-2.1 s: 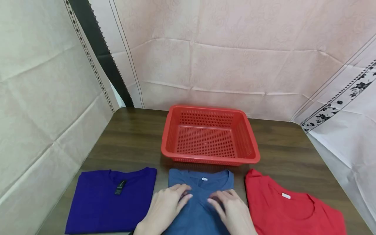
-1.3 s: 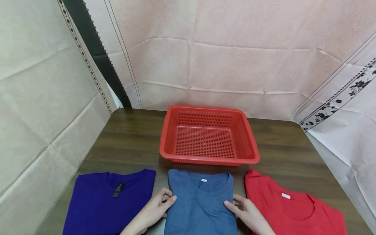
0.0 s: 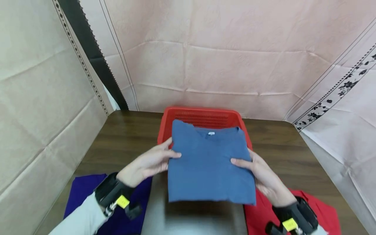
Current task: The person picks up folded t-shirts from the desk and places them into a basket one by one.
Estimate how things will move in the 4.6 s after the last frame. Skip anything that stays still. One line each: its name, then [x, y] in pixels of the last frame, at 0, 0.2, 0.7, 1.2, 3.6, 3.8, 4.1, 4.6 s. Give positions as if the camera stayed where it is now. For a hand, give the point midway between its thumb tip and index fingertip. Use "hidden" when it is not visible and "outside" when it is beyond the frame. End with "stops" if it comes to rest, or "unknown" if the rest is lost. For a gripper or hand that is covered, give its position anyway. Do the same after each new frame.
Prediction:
steel blue folded t-shirt: [210, 164] [211, 147] [206, 136] [203, 142] stops
dark purple folded t-shirt: [109, 206] [109, 206] [109, 206] [109, 206] [112, 200] [108, 198] [108, 187] [144, 161]
left hand: [176, 144] [180, 129] [183, 123] [187, 128] [91, 193] [85, 191] [80, 185] [117, 158]
right hand: [231, 152] [229, 137] [224, 129] [222, 134] [132, 195] [132, 190] [136, 178] [169, 158]

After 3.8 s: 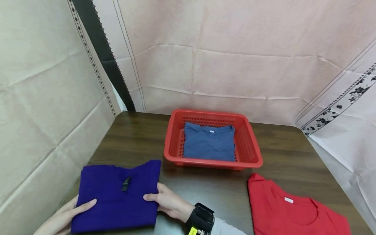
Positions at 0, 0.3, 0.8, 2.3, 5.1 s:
dark purple folded t-shirt: [118, 198] [119, 187] [154, 163] [211, 145] [208, 144]
left hand: [95, 191] [90, 184] [127, 158] [190, 130] [261, 203]
right hand: [140, 191] [145, 179] [178, 160] [231, 136] unknown

